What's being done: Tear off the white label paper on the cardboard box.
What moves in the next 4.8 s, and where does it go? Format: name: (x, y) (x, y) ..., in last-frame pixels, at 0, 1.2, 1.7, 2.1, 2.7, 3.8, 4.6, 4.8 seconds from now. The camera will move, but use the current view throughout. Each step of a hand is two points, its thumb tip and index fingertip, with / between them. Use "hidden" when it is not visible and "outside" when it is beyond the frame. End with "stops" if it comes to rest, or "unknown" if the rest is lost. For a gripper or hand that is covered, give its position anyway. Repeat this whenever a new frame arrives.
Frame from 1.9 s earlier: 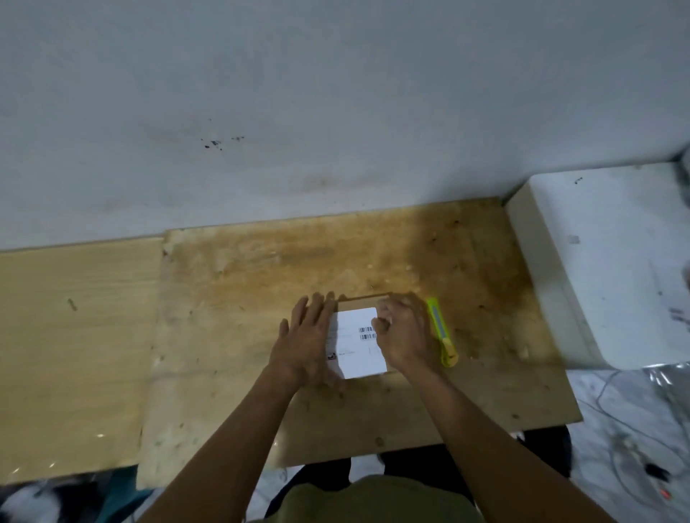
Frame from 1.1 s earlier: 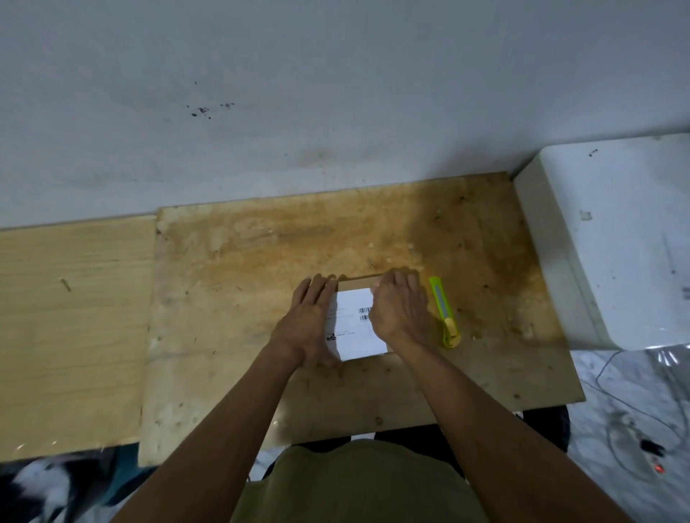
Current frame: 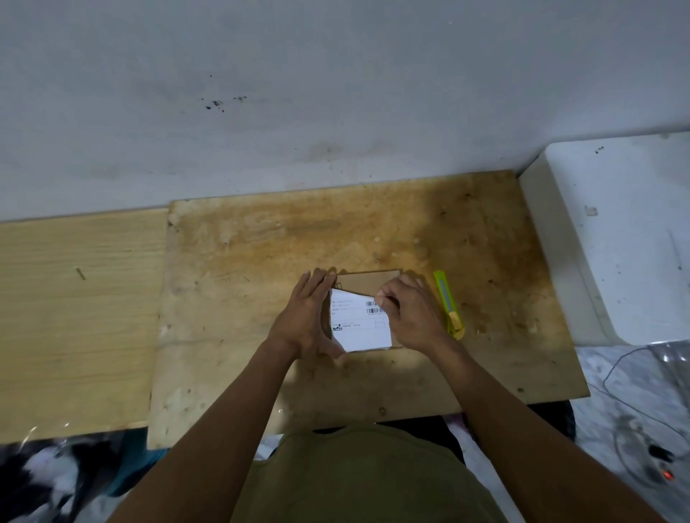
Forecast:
white paper label: (360, 322) (361, 326) (363, 337) (365, 330) (361, 334) (369, 353) (379, 352) (394, 333)
left hand: (350, 359)/(327, 271) (345, 364)/(335, 274) (346, 363)/(336, 274) (335, 366)/(333, 276) (332, 361)/(331, 276) (341, 372)/(335, 284) stops
right hand: (384, 299)/(381, 302) (384, 304)/(377, 307) (383, 325)/(383, 331) (391, 304)/(388, 309) (381, 320)/(380, 326) (396, 358)/(402, 371) (413, 345)/(410, 355) (425, 327)/(421, 335)

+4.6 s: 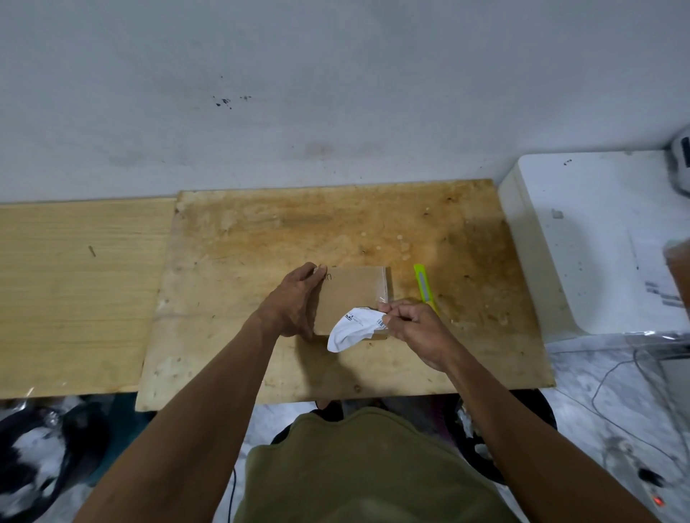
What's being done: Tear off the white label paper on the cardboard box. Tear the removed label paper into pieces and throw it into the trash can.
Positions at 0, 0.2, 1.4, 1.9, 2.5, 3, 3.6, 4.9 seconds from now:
white paper label: (355, 328) (369, 310) (395, 298) (427, 316) (424, 300) (451, 329) (475, 360) (582, 310)
left hand: (314, 343)/(321, 267) (316, 344)/(321, 266) (405, 307)/(398, 302) (480, 327)/(463, 328) (442, 302)/(446, 311) (447, 352)/(464, 344) (507, 402)/(510, 401) outside
right hand: (386, 322)/(383, 331) (397, 305)/(392, 311) (440, 289)/(435, 291) (487, 322)/(485, 329) (582, 370)/(564, 374) (505, 381)/(496, 386) (538, 418)/(555, 417) outside

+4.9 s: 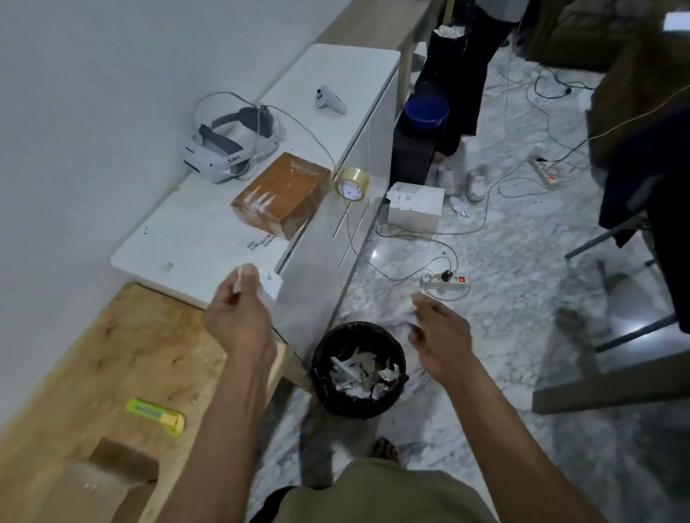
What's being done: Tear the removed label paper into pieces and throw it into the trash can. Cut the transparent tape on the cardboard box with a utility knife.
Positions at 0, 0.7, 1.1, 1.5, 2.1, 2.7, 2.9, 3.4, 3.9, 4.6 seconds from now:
white paper label: (262, 285) (340, 350) (350, 374) (354, 376) (354, 376) (354, 376) hidden hidden hidden hidden
left hand: (252, 269)/(253, 271) (331, 325)/(329, 326) (342, 346)/(340, 352) (334, 345)/(335, 338) (310, 312)/(309, 312) (152, 466)/(155, 456) outside outside outside/(28, 499) outside/(35, 498)
right hand: (410, 297)/(406, 301) (396, 316)/(399, 326) (382, 335)/(384, 341) (364, 336)/(367, 329) (358, 304)/(359, 297) (209, 402)/(210, 389) (150, 505)/(149, 496) (130, 476)/(130, 471) (138, 420)/(140, 405) (134, 429)/(137, 423)

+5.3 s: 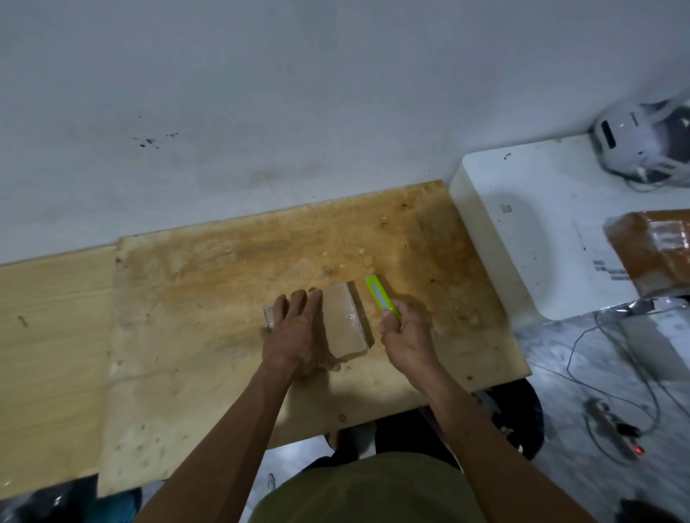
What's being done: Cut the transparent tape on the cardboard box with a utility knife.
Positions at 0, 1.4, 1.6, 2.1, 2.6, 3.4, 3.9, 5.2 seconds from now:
yellow-green utility knife: (384, 301) (360, 305) (357, 302) (357, 306) (359, 316) (367, 340) (372, 352) (328, 265)
left hand: (340, 371)/(317, 290) (336, 370)/(317, 289) (338, 370)/(316, 289) (337, 369)/(317, 290) (336, 369)/(317, 290) (337, 370)/(318, 291) (338, 370)/(319, 292) (344, 359)/(293, 296)
right hand: (386, 308)/(380, 306) (364, 314)/(359, 280) (364, 322)/(356, 279) (364, 330)/(357, 287) (370, 347)/(362, 301) (383, 377)/(373, 326) (386, 393)/(379, 339) (327, 290)/(340, 287)

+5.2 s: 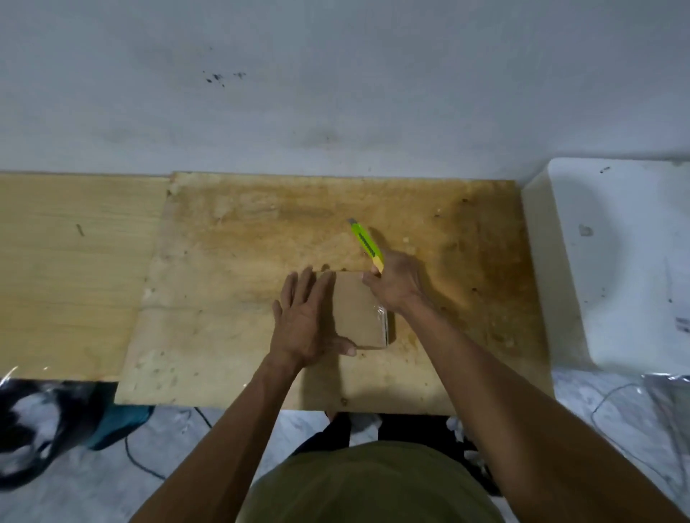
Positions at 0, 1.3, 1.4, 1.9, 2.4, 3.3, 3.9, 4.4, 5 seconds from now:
yellow-green utility knife: (368, 247) (408, 314) (407, 314) (379, 269) (347, 259) (336, 259) (358, 263) (385, 263) (403, 264)
left hand: (361, 348)/(325, 271) (352, 338)/(323, 264) (354, 348)/(326, 267) (354, 357)/(319, 273) (353, 357)/(323, 276) (351, 360)/(324, 277) (353, 361)/(326, 280) (355, 362)/(325, 278) (350, 358)/(324, 278)
right hand: (361, 273)/(374, 274) (373, 324)/(383, 339) (373, 324)/(385, 338) (383, 283)/(382, 262) (360, 264)/(345, 252) (357, 264)/(338, 256) (371, 271)/(364, 267) (400, 266)/(379, 257) (415, 265)/(399, 259)

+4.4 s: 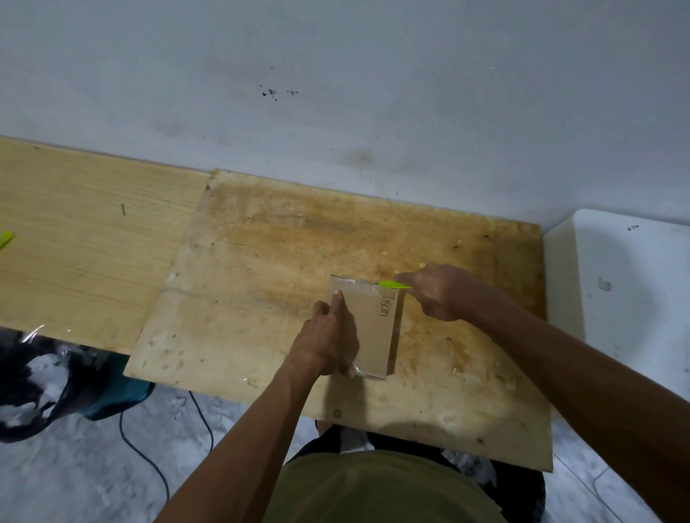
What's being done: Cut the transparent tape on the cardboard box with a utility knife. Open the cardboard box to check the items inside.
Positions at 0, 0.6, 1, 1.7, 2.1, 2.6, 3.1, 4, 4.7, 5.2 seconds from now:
small brown cardboard box: (361, 328) (361, 328) (361, 328) (361, 328) (361, 328) (360, 330) (352, 330) stops
yellow-green utility knife: (397, 285) (415, 288) (422, 292) (433, 347) (437, 345) (432, 350) (432, 350) (432, 350) (432, 350) hidden
left hand: (353, 376)/(338, 290) (350, 372)/(337, 289) (349, 373)/(336, 287) (352, 368)/(336, 288) (369, 367)/(341, 296) (361, 313)/(354, 273) (337, 320)/(314, 308) (276, 324)/(273, 308) (313, 321)/(304, 314) (308, 279)/(311, 275)
right hand: (411, 290)/(392, 278) (426, 291)/(412, 283) (433, 297)/(418, 283) (427, 344)/(431, 351) (419, 350)/(428, 352) (354, 367)/(382, 359) (391, 351)/(407, 330) (419, 359)/(418, 343) (386, 347)/(386, 344) (395, 317)/(407, 301)

